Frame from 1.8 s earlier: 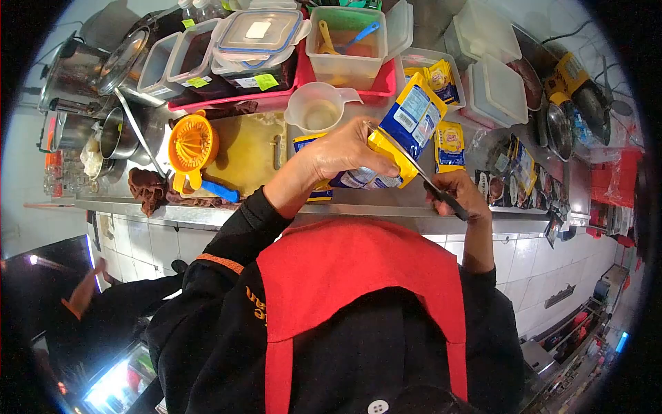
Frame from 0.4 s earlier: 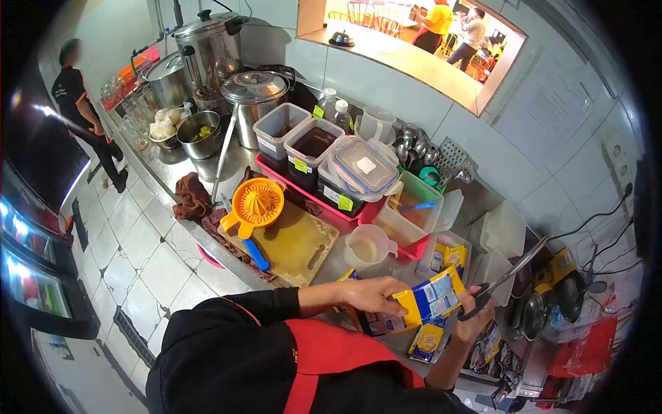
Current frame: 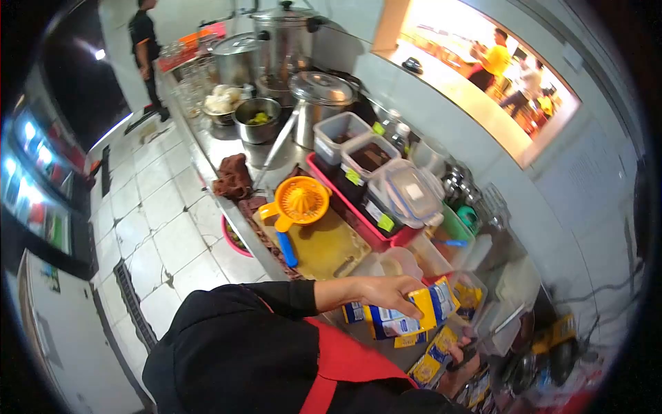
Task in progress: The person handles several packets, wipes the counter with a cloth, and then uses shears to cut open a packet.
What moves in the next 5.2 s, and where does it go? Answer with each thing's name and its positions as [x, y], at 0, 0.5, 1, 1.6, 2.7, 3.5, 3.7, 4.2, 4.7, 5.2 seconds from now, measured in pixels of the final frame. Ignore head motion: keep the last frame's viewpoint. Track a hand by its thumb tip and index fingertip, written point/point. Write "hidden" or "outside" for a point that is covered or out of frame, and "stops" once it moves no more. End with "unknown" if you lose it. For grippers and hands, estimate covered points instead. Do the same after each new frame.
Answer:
black-handled metal shears: [484, 339] [475, 327] [468, 328] [445, 353] [434, 348] [426, 349] [424, 349] [444, 328] [495, 332] [460, 355]
strip of yellow and blue sachets: [409, 313] [398, 308] [399, 311] [413, 295] [423, 311] [419, 321] [411, 327] [397, 336] [427, 335] [431, 290]
left hand: [421, 320]/[433, 313] [410, 312]/[424, 303] [411, 312]/[424, 305] [419, 301]/[428, 292] [425, 321]/[434, 311] [420, 330]/[431, 322] [420, 338]/[426, 333] [429, 332]/[433, 320] [401, 345]/[410, 341] [430, 300]/[441, 285]
right hand: [456, 345]/[469, 335] [451, 334]/[458, 316] [454, 336]/[454, 317] [444, 381]/[433, 368] [435, 369]/[427, 354] [419, 370]/[420, 362] [416, 374]/[418, 365] [415, 344]/[426, 334] [464, 339]/[473, 336] [458, 379]/[446, 360]

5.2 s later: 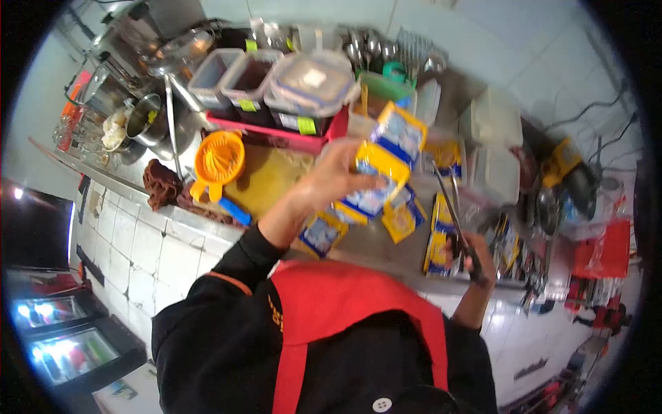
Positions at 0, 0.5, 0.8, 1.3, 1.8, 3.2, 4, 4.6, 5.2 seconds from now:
black-handled metal shears: [460, 230] [439, 230] [436, 229] [430, 231] [431, 229] [436, 232] [434, 233] [440, 203] [472, 214]
strip of yellow and blue sachets: [378, 174] [386, 186] [391, 194] [393, 208] [400, 220] [388, 195] [397, 212] [404, 228] [386, 179]
left hand: [383, 187]/[388, 161] [389, 202]/[396, 181] [393, 211]/[401, 188] [398, 222]/[408, 200] [402, 235]/[422, 198] [391, 208]/[400, 186] [399, 224]/[409, 204] [407, 240]/[416, 190] [382, 198]/[389, 184]
right hand: [470, 262]/[450, 240] [455, 263]/[435, 250] [450, 257]/[432, 244] [437, 264]/[430, 251] [431, 264]/[427, 249] [450, 263]/[435, 252] [435, 264]/[430, 250] [414, 242]/[423, 220] [473, 241]/[462, 229]

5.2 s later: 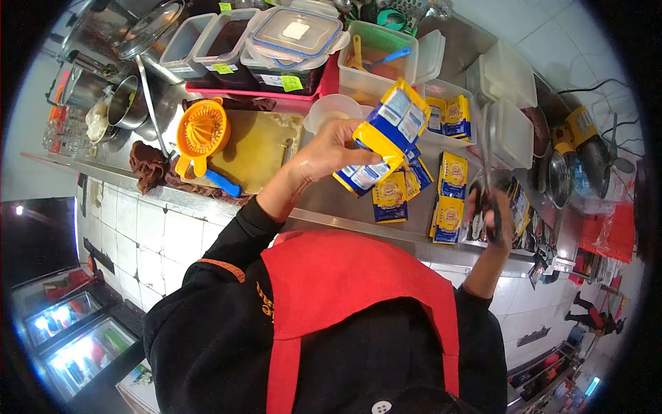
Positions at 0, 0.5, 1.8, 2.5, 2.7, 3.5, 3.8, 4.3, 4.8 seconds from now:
black-handled metal shears: [487, 186] [440, 202] [438, 216] [492, 210] [487, 211] [484, 220] stops
strip of yellow and blue sachets: [385, 140] [386, 139] [401, 188] [407, 179] [409, 173] [400, 180] [400, 180] hidden hidden
folded strip of yellow and blue sachets: [449, 197] [449, 197] [449, 197] [449, 197] [449, 197] [449, 197] [442, 200] [433, 227] [393, 238]
left hand: [380, 163]/[389, 146] [387, 161]/[394, 137] [403, 207]/[413, 192] [410, 185]/[411, 135] [406, 197]/[422, 157] [397, 200]/[408, 175] [395, 201]/[404, 176] [417, 256]/[432, 225] [411, 203]/[426, 208]
right hand: [487, 216]/[473, 198] [452, 234]/[437, 216] [425, 243]/[424, 238] [476, 224]/[484, 229] [478, 232]/[491, 227] [437, 217]/[464, 214] [448, 205]/[454, 207] [463, 192]/[459, 190] [458, 172]/[405, 168]

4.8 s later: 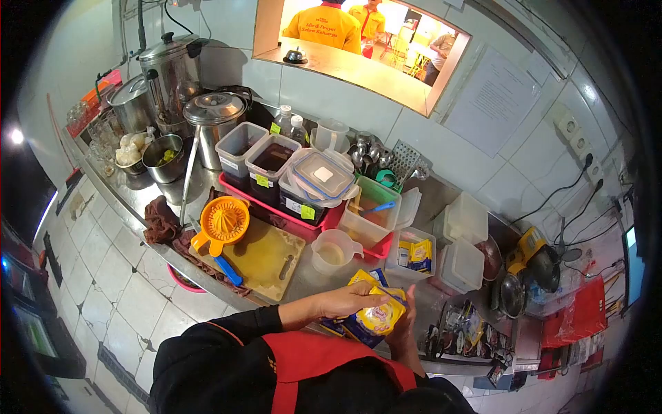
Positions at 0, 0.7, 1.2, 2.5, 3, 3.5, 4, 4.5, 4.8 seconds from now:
black-handled metal shears: [434, 329] hidden hidden [437, 327] [437, 336] [459, 330] [472, 332] [456, 311] [449, 309]
folded strip of yellow and blue sachets: [376, 315] [411, 306] [385, 304] [365, 306] [358, 305] [348, 303] stops
left hand: [387, 298]/[395, 305] [388, 312]/[397, 308] [317, 308]/[326, 309] [377, 305]/[377, 309] [370, 296]/[374, 302] [359, 299]/[364, 301] stops
right hand: [418, 286]/[381, 284] [493, 298]/[471, 256] [494, 293]/[486, 278] [430, 339]/[440, 338] [427, 353]/[443, 347] [442, 349]/[448, 351] [453, 336]/[458, 332] [450, 331]/[441, 320] [442, 326]/[432, 311]

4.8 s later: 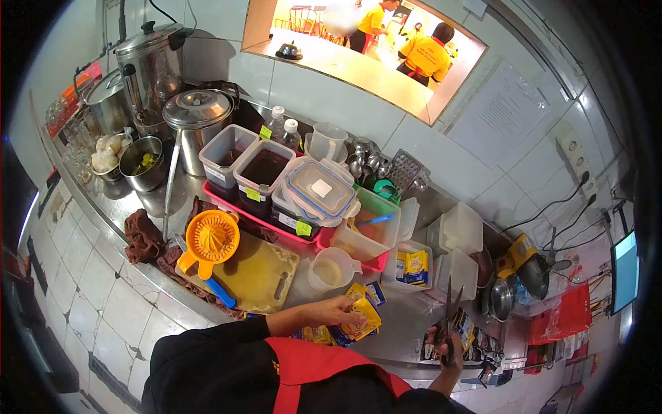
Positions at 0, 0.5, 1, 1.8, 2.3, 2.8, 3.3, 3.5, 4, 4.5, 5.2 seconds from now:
black-handled metal shears: [448, 325] [442, 324] [442, 327] [434, 329] [433, 327] [432, 329] [431, 331] [429, 330] [425, 325] [422, 325] [418, 333]
right hand: [446, 347]/[434, 329] [443, 350]/[426, 333] [438, 352]/[426, 335] [434, 355]/[422, 338] [434, 354]/[423, 338] [432, 354]/[421, 339] [431, 354]/[419, 339] [429, 354]/[419, 338] [425, 347]/[416, 335] [422, 347]/[414, 335] [416, 355]/[414, 343]

